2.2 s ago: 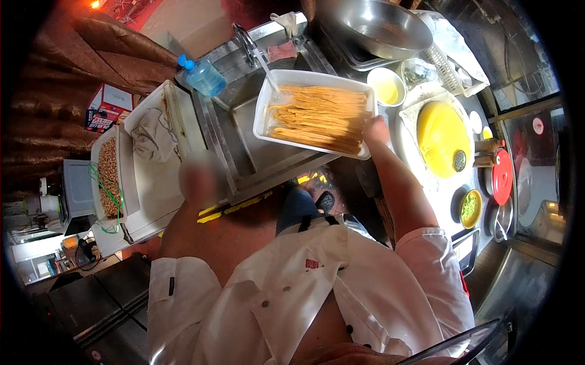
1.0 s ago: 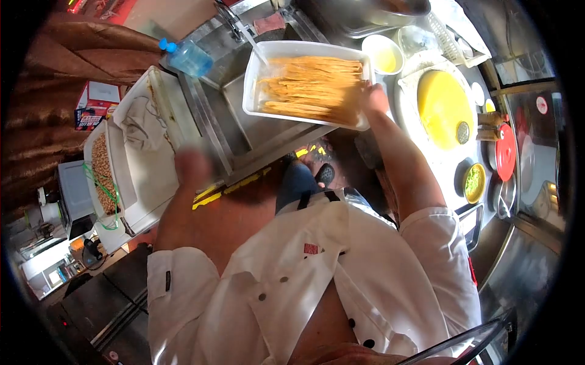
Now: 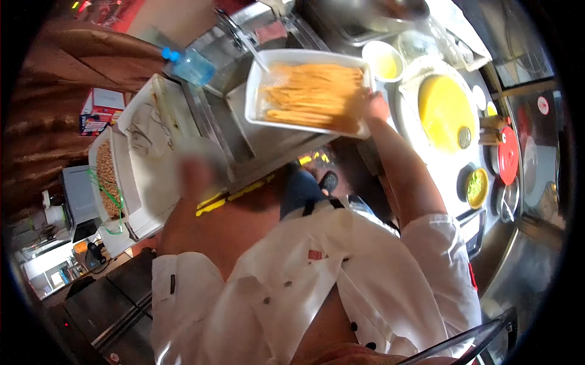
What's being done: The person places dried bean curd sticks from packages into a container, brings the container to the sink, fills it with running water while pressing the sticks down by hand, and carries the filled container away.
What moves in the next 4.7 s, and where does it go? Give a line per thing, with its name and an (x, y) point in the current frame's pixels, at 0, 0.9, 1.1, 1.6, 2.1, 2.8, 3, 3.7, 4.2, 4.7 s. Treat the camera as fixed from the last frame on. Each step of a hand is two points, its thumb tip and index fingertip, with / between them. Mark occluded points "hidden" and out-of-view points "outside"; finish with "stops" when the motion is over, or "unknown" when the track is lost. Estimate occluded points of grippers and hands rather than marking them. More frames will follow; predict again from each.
left hand: (208, 169)/(203, 163) (208, 169)/(205, 165) (208, 168)/(204, 165) (206, 169)/(204, 165) (211, 162)/(206, 152) (352, 89)/(352, 71) (353, 91)/(353, 72) (347, 101)/(356, 82) (342, 105)/(352, 88) (339, 108)/(351, 92)

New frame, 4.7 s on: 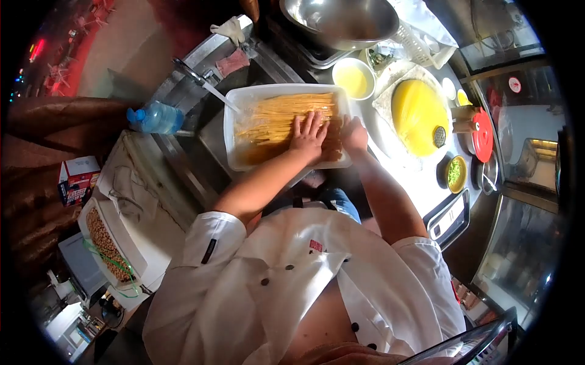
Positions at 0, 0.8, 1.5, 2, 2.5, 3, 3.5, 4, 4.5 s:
left hand: (317, 140)/(326, 120) (312, 139)/(321, 126) (327, 131)/(332, 115) (314, 145)/(326, 116) (310, 148)/(326, 128) (319, 154)/(329, 147) (332, 145)/(336, 140) (325, 137)/(333, 114) (329, 126)/(331, 105)

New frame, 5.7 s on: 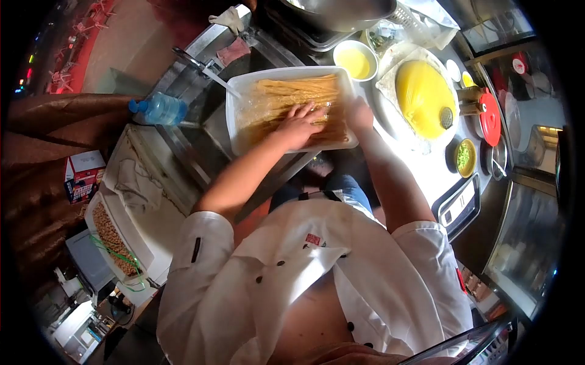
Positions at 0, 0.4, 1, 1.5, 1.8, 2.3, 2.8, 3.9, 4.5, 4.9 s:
white plastic container of bean curd sticks: (292, 109) (292, 109) (292, 109) (292, 111) (292, 111) (291, 110) (290, 112) (298, 137) (345, 221) (340, 211)
left hand: (310, 131)/(322, 125) (315, 132)/(323, 123) (288, 129)/(298, 119) (219, 64)/(222, 70) (219, 70)/(221, 73) (213, 74)/(214, 75) (211, 58)/(214, 55) (237, 134)/(239, 137) (288, 231)/(286, 235) (297, 223)/(298, 230)
right hand: (348, 98)/(354, 106) (346, 98)/(353, 105) (349, 98)/(355, 105) (349, 97)/(355, 105) (349, 96)/(355, 104) (349, 98)/(355, 106) (349, 98)/(356, 106) (357, 125)/(365, 133) (389, 201)/(390, 206) (379, 190)/(379, 193)

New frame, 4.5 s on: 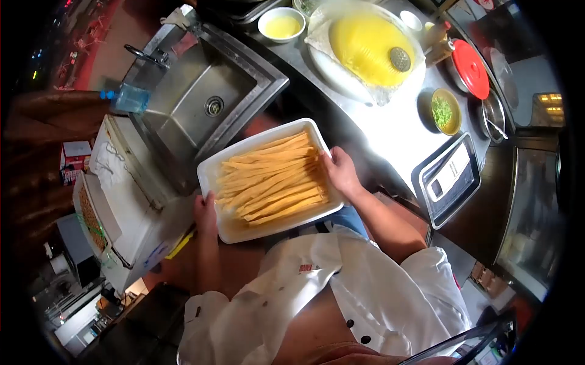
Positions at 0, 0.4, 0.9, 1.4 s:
white plastic container of bean curd sticks: (271, 180) (287, 181) (293, 139) (305, 124)
left hand: (211, 192)/(212, 199) (243, 196)/(244, 204) (263, 158)/(264, 161) (281, 138)/(281, 140)
right hand: (323, 153)/(331, 162) (330, 153)/(334, 159) (327, 116)/(332, 118) (334, 112)/(337, 112)

